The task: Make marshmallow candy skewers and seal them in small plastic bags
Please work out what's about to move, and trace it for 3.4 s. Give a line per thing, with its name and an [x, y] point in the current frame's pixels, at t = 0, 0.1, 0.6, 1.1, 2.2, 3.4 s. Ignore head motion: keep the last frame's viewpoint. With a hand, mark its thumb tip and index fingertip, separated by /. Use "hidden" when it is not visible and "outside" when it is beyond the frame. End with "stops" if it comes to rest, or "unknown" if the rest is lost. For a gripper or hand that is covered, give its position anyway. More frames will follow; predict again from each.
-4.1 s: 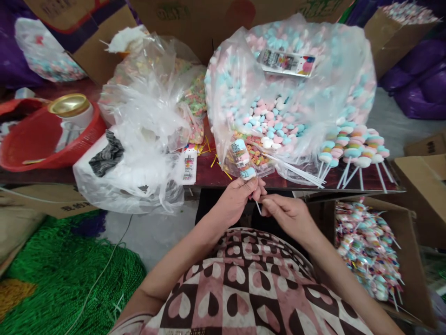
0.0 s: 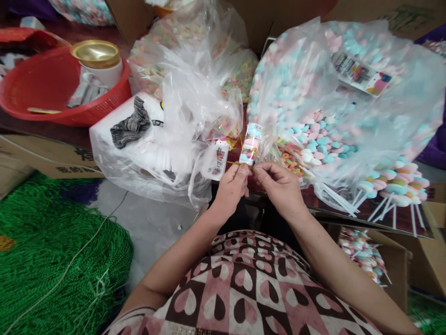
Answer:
wrapped marshmallow skewer: [251, 145] [257, 148] [286, 171] [271, 156] [283, 160] [299, 220]
gold twist tie: [249, 167] [251, 169] [270, 192] [263, 176] [274, 180] [316, 186]
left hand: [250, 162]/[250, 175] [253, 164]/[253, 177] [272, 186]/[266, 203] [264, 167]/[264, 185] [273, 178]/[272, 177] [300, 179]/[299, 205]
right hand: [255, 169]/[253, 174] [255, 169]/[256, 176] [274, 193]/[260, 177] [266, 173]/[268, 181] [278, 178]/[280, 188] [315, 195]/[307, 197]

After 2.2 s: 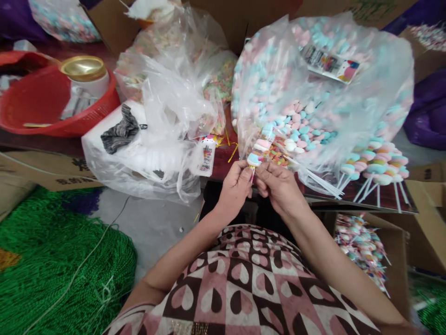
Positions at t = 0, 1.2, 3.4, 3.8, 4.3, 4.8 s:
wrapped marshmallow skewer: [259, 150] [274, 203] hidden hidden hidden hidden
gold twist tie: [254, 169] [288, 170] hidden hidden hidden hidden
pastel marshmallow skewer: hidden hidden [412, 159] [409, 124] [290, 136] [282, 143]
small clear printed candy bag: [206, 156] [206, 156] [206, 156] [205, 155] [259, 159] [271, 170]
left hand: [253, 167]/[253, 167] [270, 164]/[274, 189] [243, 166]/[248, 164] [208, 147]/[205, 148] [235, 161]/[240, 160] [259, 171]/[266, 164]
right hand: [255, 167]/[260, 177] [288, 178]/[282, 182] [388, 173]/[387, 179] [368, 165]/[359, 169] [284, 171]/[286, 170] [283, 167]/[285, 175]

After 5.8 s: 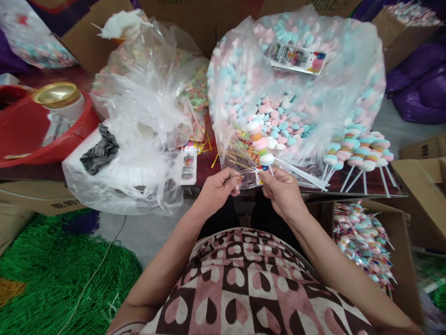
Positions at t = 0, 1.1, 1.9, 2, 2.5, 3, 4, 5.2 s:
pastel marshmallow skewer: [261, 143] [290, 175] [290, 185] [290, 184] [289, 186] [291, 189] [301, 181] [275, 155]
small clear printed candy bag: [249, 179] [237, 168] [248, 176] [248, 175] [250, 178] [252, 181] [251, 184] [258, 187]
left hand: [242, 176]/[239, 179] [225, 164]/[220, 177] [234, 167]/[226, 179] [234, 167]/[226, 179] [236, 170]/[228, 182] [237, 171]/[230, 182] [236, 173]/[230, 183] [241, 176]/[235, 189]
right hand: [259, 170]/[261, 175] [308, 198]/[295, 205] [315, 203]/[302, 200] [313, 202]/[301, 199] [314, 205]/[304, 203] [320, 209]/[308, 201] [327, 202]/[317, 203] [284, 184]/[278, 186]

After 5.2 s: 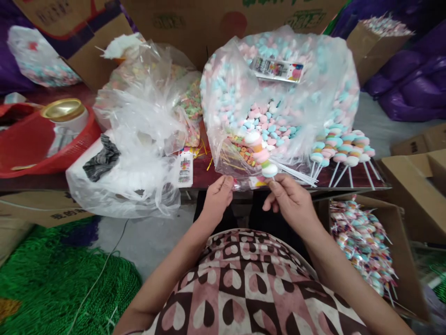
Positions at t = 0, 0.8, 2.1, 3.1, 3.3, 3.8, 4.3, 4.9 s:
pastel marshmallow skewer: [261, 154] [275, 200] [270, 157] [272, 162] [252, 176] [247, 179] [252, 177] [270, 196]
small clear printed candy bag: [247, 183] [241, 183] [255, 189] [258, 191] [257, 199] [255, 200] [250, 203] [236, 189]
left hand: [233, 175]/[229, 188] [227, 173]/[223, 185] [237, 183]/[234, 192] [242, 189]/[240, 195] [248, 194]/[247, 199] [248, 195]/[248, 203] [241, 188]/[241, 195] [231, 179]/[225, 187]
right hand: [271, 180]/[267, 183] [303, 212]/[294, 212] [281, 182]/[275, 184] [281, 189]/[274, 186] [270, 198]/[262, 198] [262, 199]/[253, 199] [266, 200]/[259, 204] [292, 217]/[284, 217]

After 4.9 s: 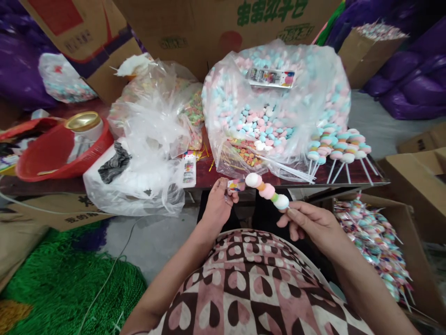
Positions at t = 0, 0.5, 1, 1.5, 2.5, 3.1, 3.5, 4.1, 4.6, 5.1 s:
pastel marshmallow skewer: [267, 191] [266, 197] [261, 190] [251, 175] [242, 161] [241, 153] [241, 159] [243, 163] [241, 167] [244, 170]
small clear printed candy bag: [236, 186] [240, 189] [238, 176] [227, 155] [219, 137] [227, 135] [223, 137] [226, 144] [221, 149] [224, 150]
left hand: [230, 177]/[225, 185] [230, 177]/[229, 184] [226, 168]/[237, 170] [242, 154]/[246, 159] [234, 141]/[239, 146] [251, 152]/[251, 150] [239, 141]/[242, 145] [239, 143]/[243, 150] [226, 138]/[231, 140] [232, 141]/[238, 150]
right hand: [287, 209]/[281, 211] [289, 214]/[282, 213] [277, 206]/[270, 208] [265, 191]/[259, 193] [257, 175]/[250, 183] [260, 173]/[256, 180] [260, 176]/[257, 181] [261, 176]/[256, 184] [262, 183]/[258, 185] [262, 184]/[259, 195]

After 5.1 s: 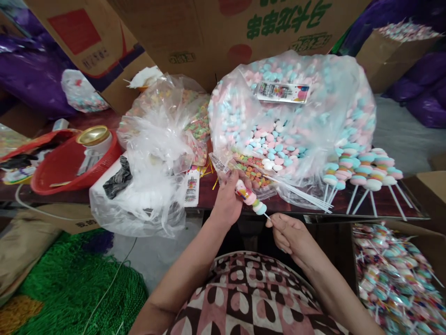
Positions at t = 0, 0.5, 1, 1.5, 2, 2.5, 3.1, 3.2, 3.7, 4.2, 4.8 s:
small clear printed candy bag: [229, 177] [234, 178] [235, 172] [233, 178] [235, 184] [231, 181] [242, 179] [240, 179] [236, 185] [236, 184] [237, 181]
left hand: [238, 169]/[244, 176] [248, 174]/[249, 184] [257, 180]/[260, 183] [235, 165]/[240, 162] [238, 168]/[240, 177] [237, 168]/[241, 179] [255, 180]/[255, 191] [253, 178]/[252, 189] [237, 172]/[242, 176] [240, 172]/[244, 178] [246, 174]/[251, 182]
right hand: [270, 214]/[267, 225] [267, 216]/[264, 219] [271, 211]/[264, 218] [276, 214]/[273, 210] [278, 222]/[273, 232] [266, 219]/[262, 219] [265, 220]/[261, 229] [266, 218]/[261, 220] [274, 216]/[272, 225] [269, 217]/[268, 218] [266, 219]/[262, 225]

